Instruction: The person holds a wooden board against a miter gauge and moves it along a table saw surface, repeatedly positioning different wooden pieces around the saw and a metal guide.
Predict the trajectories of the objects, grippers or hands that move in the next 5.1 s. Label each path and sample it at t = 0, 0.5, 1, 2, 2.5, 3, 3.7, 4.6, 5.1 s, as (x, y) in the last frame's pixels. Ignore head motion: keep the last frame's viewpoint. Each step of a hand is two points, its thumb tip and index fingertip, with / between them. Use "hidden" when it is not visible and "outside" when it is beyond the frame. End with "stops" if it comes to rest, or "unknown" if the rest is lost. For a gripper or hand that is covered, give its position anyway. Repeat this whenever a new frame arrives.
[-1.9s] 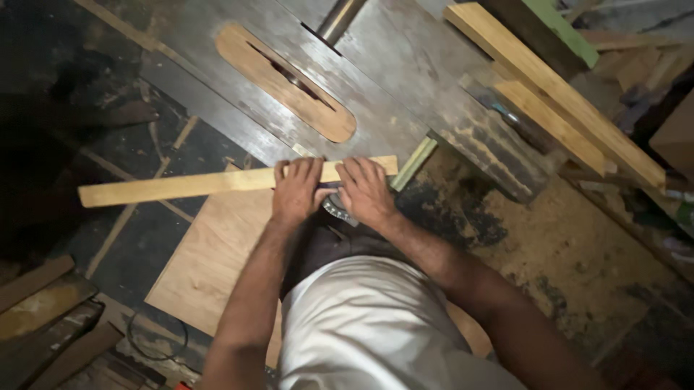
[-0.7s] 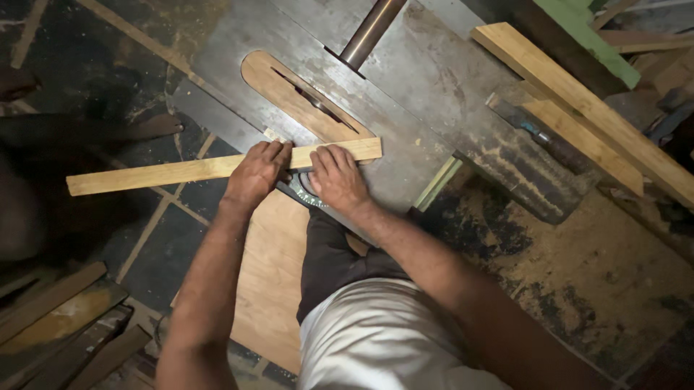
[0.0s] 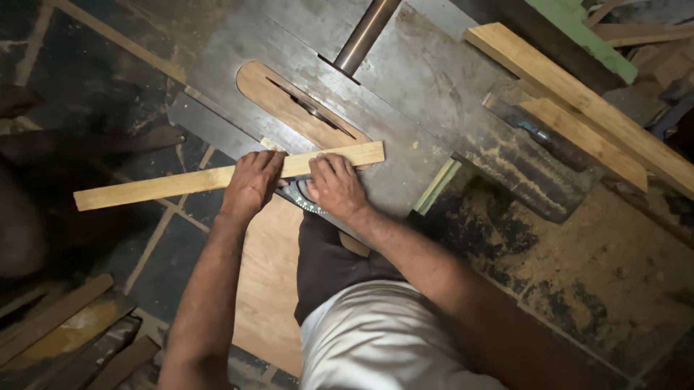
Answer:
long pale wooden board: (228, 177) (221, 173) (221, 171) (213, 168) (211, 166) (211, 168) (200, 162) (160, 153) (212, 171)
metal miter gauge: (303, 193) (298, 190) (295, 188) (292, 186) (290, 186) (291, 188) (281, 180) (244, 166) (294, 185)
left hand: (282, 178)/(282, 151) (275, 175)/(274, 149) (273, 173)/(270, 145) (288, 173)/(274, 141) (288, 173)/(273, 140) (282, 174)/(269, 140) (273, 170)/(258, 136) (234, 158)/(219, 125) (286, 176)/(272, 143)
right hand: (310, 182)/(311, 158) (302, 179)/(305, 156) (300, 178)/(303, 155) (298, 172)/(300, 149) (296, 171)/(299, 147) (293, 171)/(295, 151) (283, 170)/(286, 146) (244, 154)/(248, 139) (298, 176)/(301, 156)

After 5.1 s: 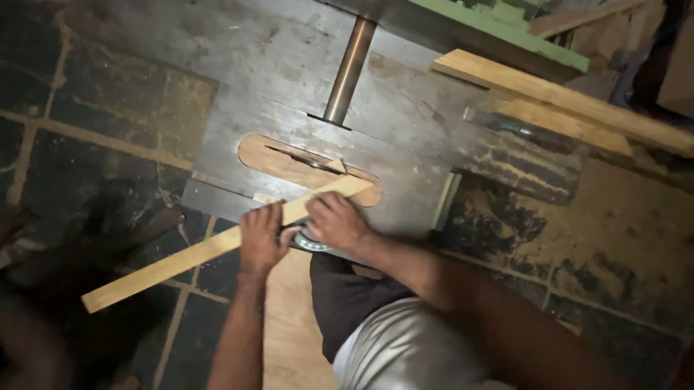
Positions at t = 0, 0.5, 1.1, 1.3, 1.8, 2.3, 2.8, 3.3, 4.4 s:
long pale wooden board: (228, 241) (277, 252) (567, 213) (556, 155) (600, 105) (487, 179) (291, 241) (273, 246) (266, 235)
metal miter gauge: (310, 234) (371, 248) (387, 251) (387, 251) (387, 251) (387, 251) (387, 251) (382, 243) (357, 228)
left hand: (298, 227)/(278, 199) (298, 249)/(290, 228) (543, 263)/(560, 231) (526, 275)/(528, 239) (521, 277)/(501, 234) (434, 235)/(415, 200) (309, 244)/(307, 217) (309, 249)/(307, 217) (330, 224)/(318, 195)
right hand: (309, 224)/(308, 205) (362, 239)/(360, 218) (454, 204)/(456, 173) (467, 156)/(474, 120) (522, 160)/(506, 126) (423, 276)/(406, 245) (411, 274)/(407, 262) (377, 231)/(373, 204) (351, 217)/(350, 195)

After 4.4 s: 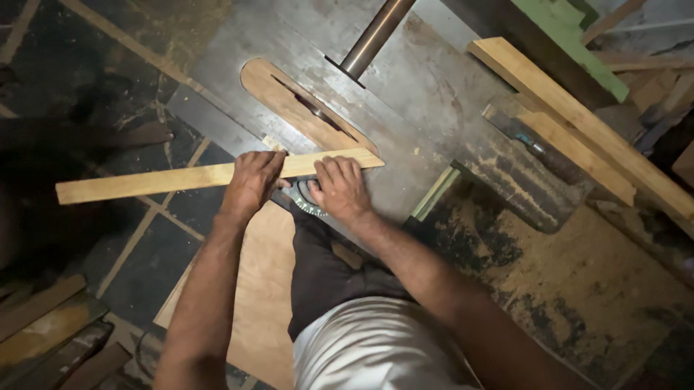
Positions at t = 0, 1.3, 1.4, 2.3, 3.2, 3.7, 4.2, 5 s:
long pale wooden board: (217, 175) (213, 166) (212, 166) (208, 166) (202, 164) (201, 163) (207, 172) (207, 171)
metal miter gauge: (307, 195) (296, 180) (295, 180) (292, 181) (286, 180) (284, 180) (291, 189) (289, 190)
left hand: (289, 185)/(285, 151) (279, 174)/(277, 142) (278, 174)/(277, 142) (267, 171)/(275, 142) (282, 175)/(269, 139) (281, 175)/(268, 139) (279, 182)/(273, 147) (283, 190)/(274, 147)
right hand: (312, 185)/(318, 162) (303, 176)/(310, 154) (303, 176)/(309, 154) (300, 175)/(306, 154) (294, 173)/(301, 152) (293, 173)/(299, 151) (299, 181)/(305, 160) (297, 181)/(304, 160)

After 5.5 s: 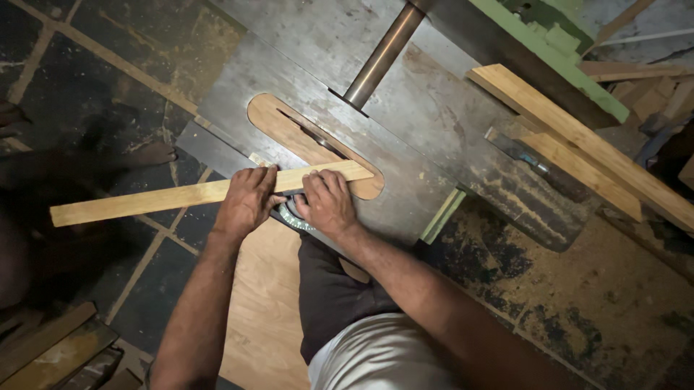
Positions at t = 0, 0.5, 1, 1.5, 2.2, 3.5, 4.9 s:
long pale wooden board: (208, 193) (206, 190) (205, 190) (203, 187) (189, 182) (187, 185) outside
metal miter gauge: (292, 211) (289, 208) (288, 207) (284, 206) (277, 198) (276, 201) (381, 265)
left hand: (285, 200)/(275, 165) (282, 198)/(272, 162) (281, 197)/(271, 162) (277, 196)/(270, 160) (267, 192)/(258, 157) (264, 191)/(255, 156) outside
right hand: (299, 197)/(306, 176) (297, 195)/(303, 175) (295, 194)/(301, 174) (291, 193)/(298, 173) (282, 190)/(288, 167) (279, 188)/(284, 167) (367, 337)/(361, 277)

